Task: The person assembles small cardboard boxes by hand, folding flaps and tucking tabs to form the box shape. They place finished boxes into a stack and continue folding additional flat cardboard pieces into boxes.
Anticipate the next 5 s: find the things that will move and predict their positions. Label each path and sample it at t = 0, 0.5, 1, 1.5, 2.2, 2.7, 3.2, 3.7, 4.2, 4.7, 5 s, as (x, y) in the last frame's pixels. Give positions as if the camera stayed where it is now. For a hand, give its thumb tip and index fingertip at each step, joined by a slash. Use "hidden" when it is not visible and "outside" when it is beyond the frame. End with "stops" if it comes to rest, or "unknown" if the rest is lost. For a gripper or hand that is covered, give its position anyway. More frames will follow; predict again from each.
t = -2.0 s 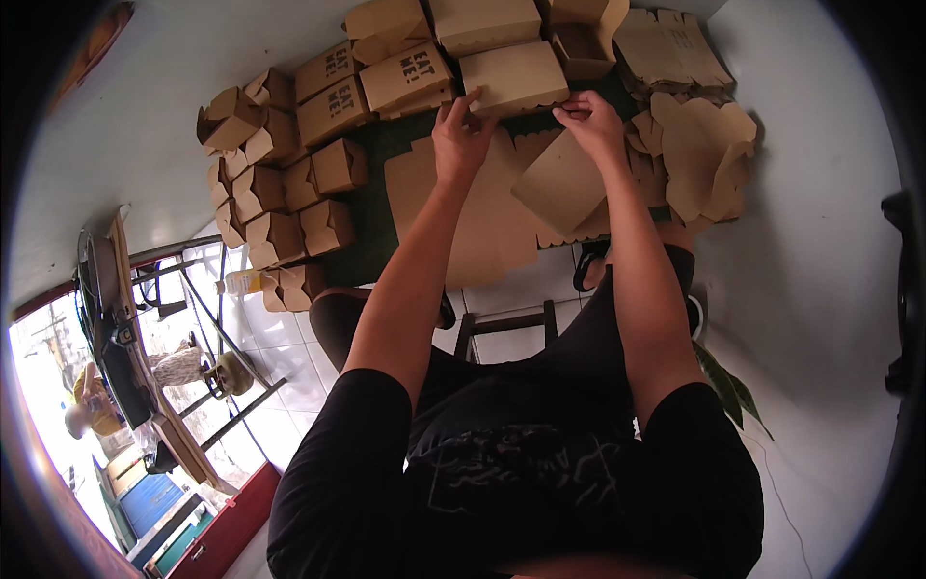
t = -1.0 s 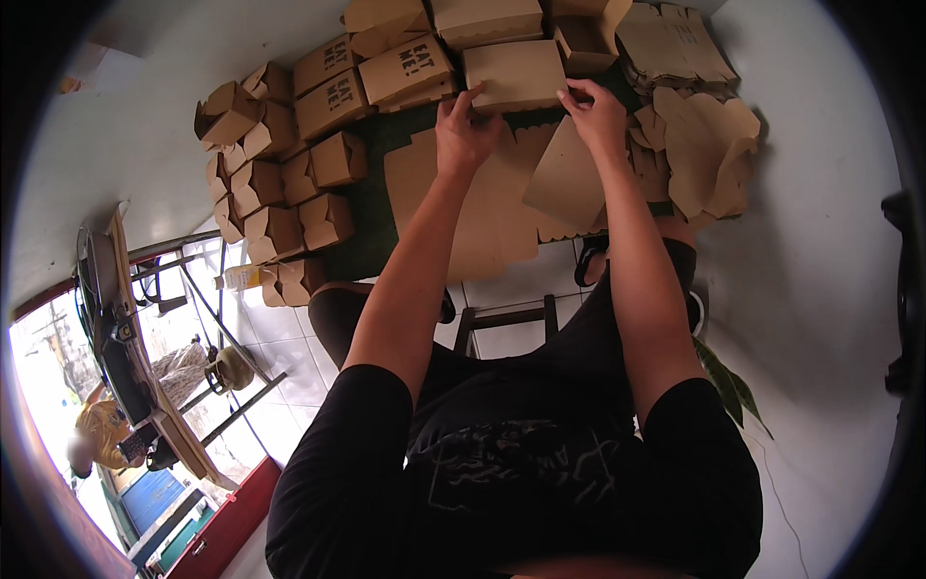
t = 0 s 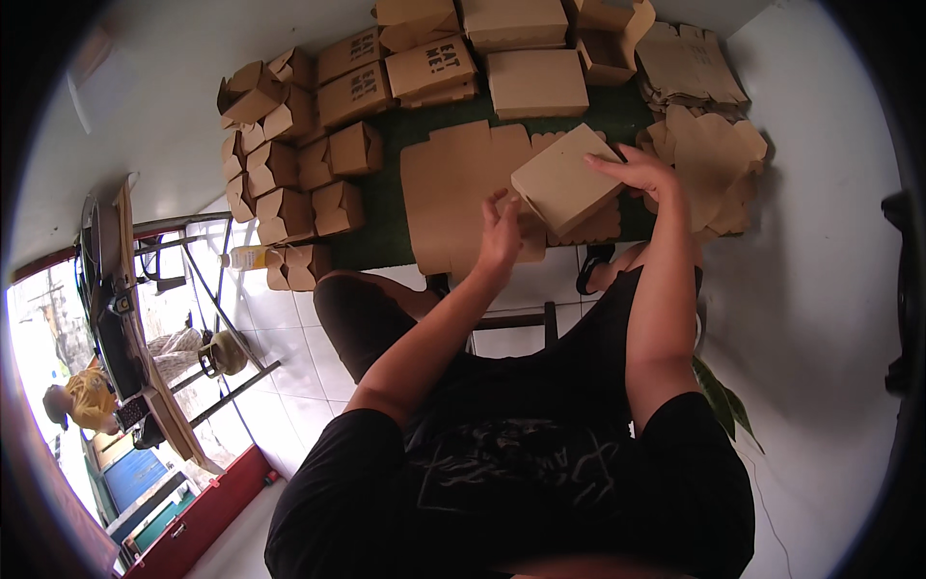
plain closed cardboard box: (567, 178) (564, 108) (538, 64) (530, 59) stops
left hand: (514, 195)/(502, 191) (519, 128)/(483, 101) (502, 80)/(476, 61) (513, 89)/(465, 57) (482, 186)/(465, 151) (484, 279)/(499, 227) (486, 272)/(490, 236) (476, 260)/(481, 252) (474, 259)/(472, 257) (479, 266)/(477, 260) (511, 226)/(512, 192)
right hand: (585, 162)/(608, 151) (608, 103)/(601, 103) (582, 82)/(595, 67) (574, 78)/(580, 63) (584, 111)/(610, 113) (550, 214)/(569, 177) (594, 208)/(620, 190) (594, 203)/(620, 191) (598, 205)/(626, 202) (593, 207)/(601, 207) (602, 205)/(608, 205)

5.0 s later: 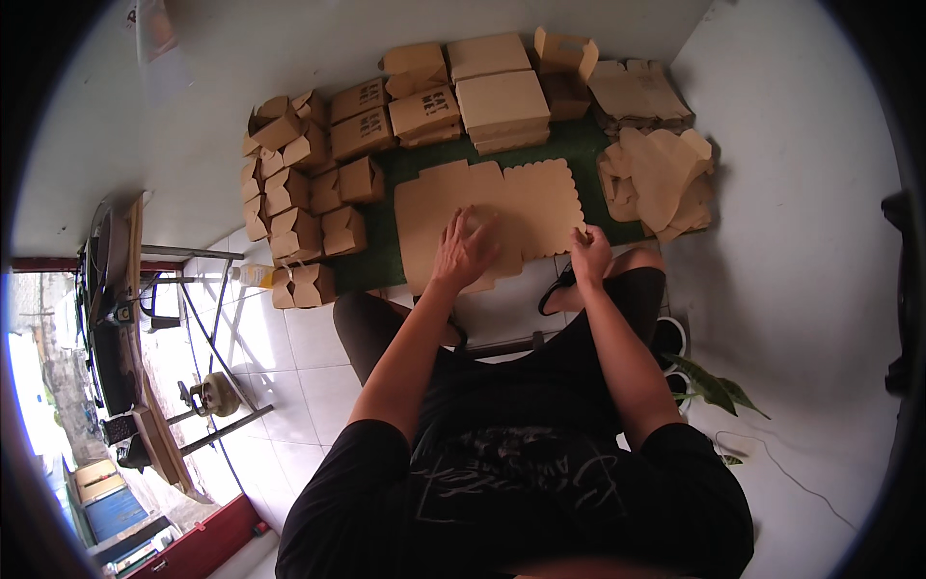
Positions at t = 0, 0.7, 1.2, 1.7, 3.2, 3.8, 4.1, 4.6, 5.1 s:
left hand: (496, 249)/(495, 218) (514, 239)/(506, 201) (515, 240)/(506, 201) (535, 223)/(534, 188) (560, 222)/(554, 184) stops
right hand: (575, 226)/(581, 227) (578, 210)/(568, 200) (573, 188)/(560, 186) (571, 200)/(577, 185) (548, 195)/(561, 175) (553, 195)/(557, 175) (569, 224)/(558, 194) (567, 257)/(562, 222) (574, 249)/(570, 226)

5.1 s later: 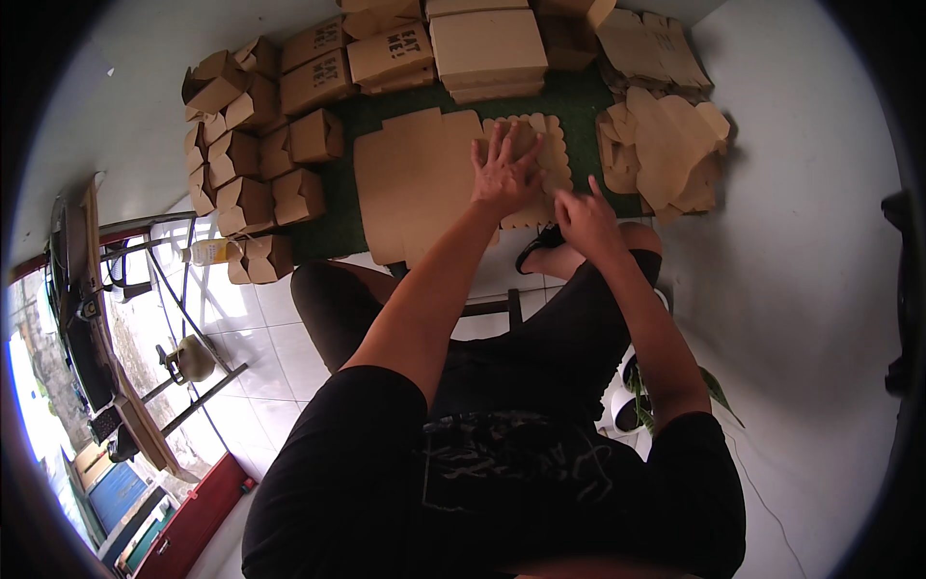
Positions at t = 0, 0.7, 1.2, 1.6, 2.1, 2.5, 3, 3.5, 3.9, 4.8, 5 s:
right hand: (560, 215)/(557, 188) (561, 221)/(554, 184) (562, 221)/(560, 194) (556, 149)/(541, 120) (558, 156)/(543, 127) (567, 178)/(545, 143) (568, 209)/(550, 162) (554, 168)/(567, 149) (550, 144)/(557, 113) (552, 156)/(549, 165) (549, 152)/(542, 167)

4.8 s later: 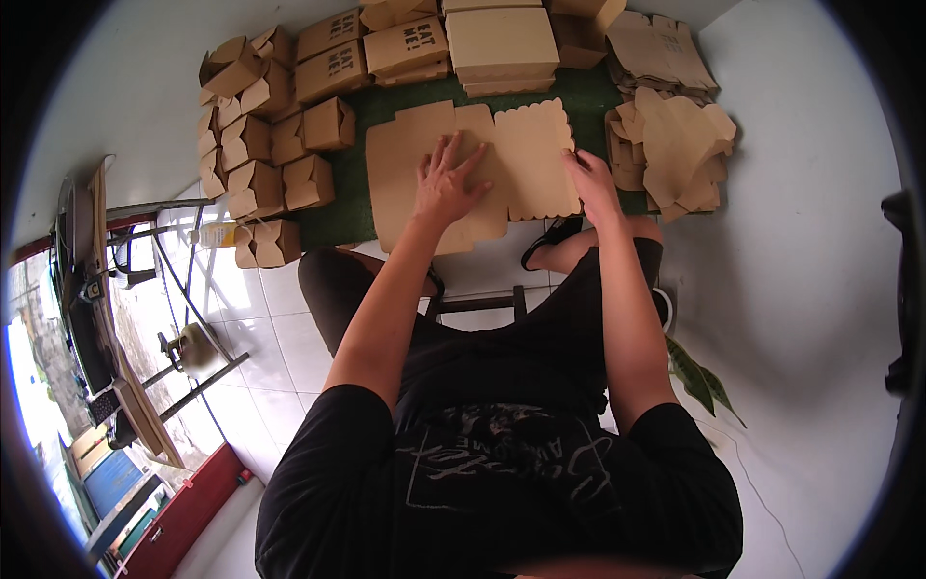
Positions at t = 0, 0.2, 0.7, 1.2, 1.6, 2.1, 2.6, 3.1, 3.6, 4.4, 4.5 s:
scalloped flat cardboard box blank: (475, 171) (475, 171) (447, 175) stops
left hand: (487, 186)/(483, 147) (489, 186)/(485, 147) (476, 184)/(472, 156) (450, 150)/(428, 139) (449, 158)/(420, 144) (461, 169)/(462, 137) (466, 171)/(469, 140) (467, 171)/(469, 141) (466, 170)/(469, 140) (438, 183)/(417, 164) (439, 183)/(418, 166)
right hand: (562, 152)/(558, 161) (559, 147)/(552, 163) (490, 157)/(491, 141) (461, 185)/(474, 153) (474, 168)/(481, 135) (472, 172)/(478, 137) (484, 168)/(492, 136) (499, 214)/(500, 183) (497, 234)/(502, 203) (503, 201)/(502, 185) (502, 197)/(501, 180)

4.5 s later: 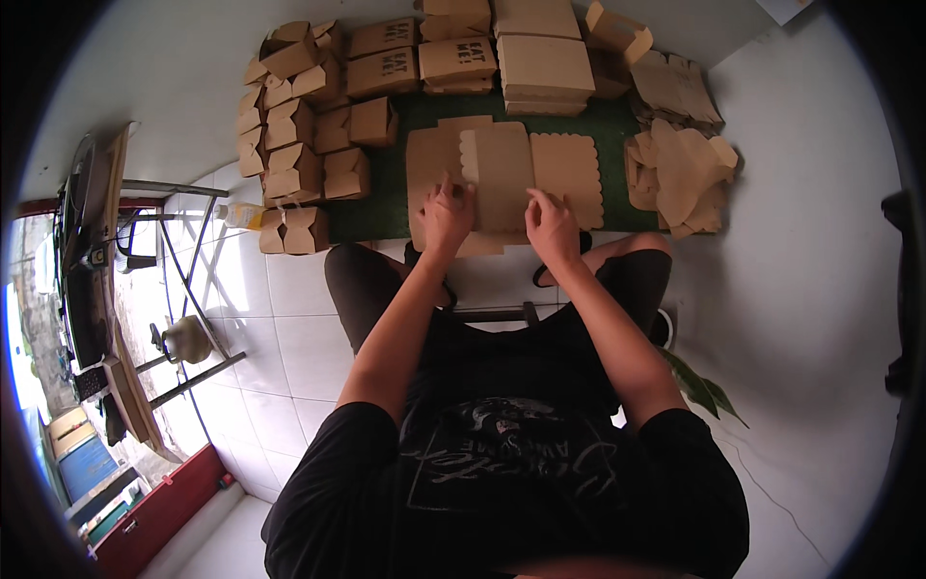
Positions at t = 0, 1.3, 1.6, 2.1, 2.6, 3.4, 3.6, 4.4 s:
scalloped flat cardboard box blank: (475, 182) (517, 187) (516, 187) (516, 186) (498, 187) (478, 184) (476, 181) (459, 188)
left hand: (471, 191)/(452, 174) (501, 204)/(503, 169) (504, 208)/(503, 170) (508, 205)/(507, 166) (509, 206)/(508, 167) (496, 201)/(497, 169) (504, 204)/(500, 169) (399, 209)/(406, 205)
right hand: (530, 209)/(530, 193) (568, 204)/(565, 198) (557, 203)/(556, 197) (560, 203)/(549, 196) (532, 207)/(531, 199) (501, 221)/(515, 173) (492, 227)/(505, 175) (471, 238)/(486, 182)

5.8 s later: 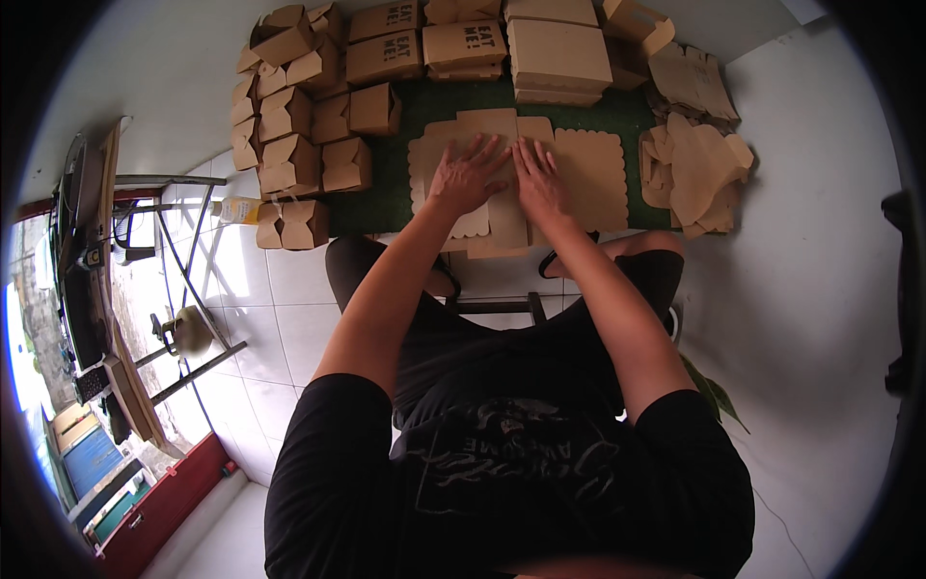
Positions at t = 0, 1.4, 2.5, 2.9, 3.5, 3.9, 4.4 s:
scalloped flat cardboard box blank: (467, 181) hidden (469, 178) (467, 172) (527, 179) stops
right hand: (518, 174)/(517, 144) (519, 271)/(520, 250) (488, 238)/(491, 188) (496, 213)/(497, 175) (558, 215)/(546, 213) (565, 214)/(566, 211) (562, 215)/(556, 213)

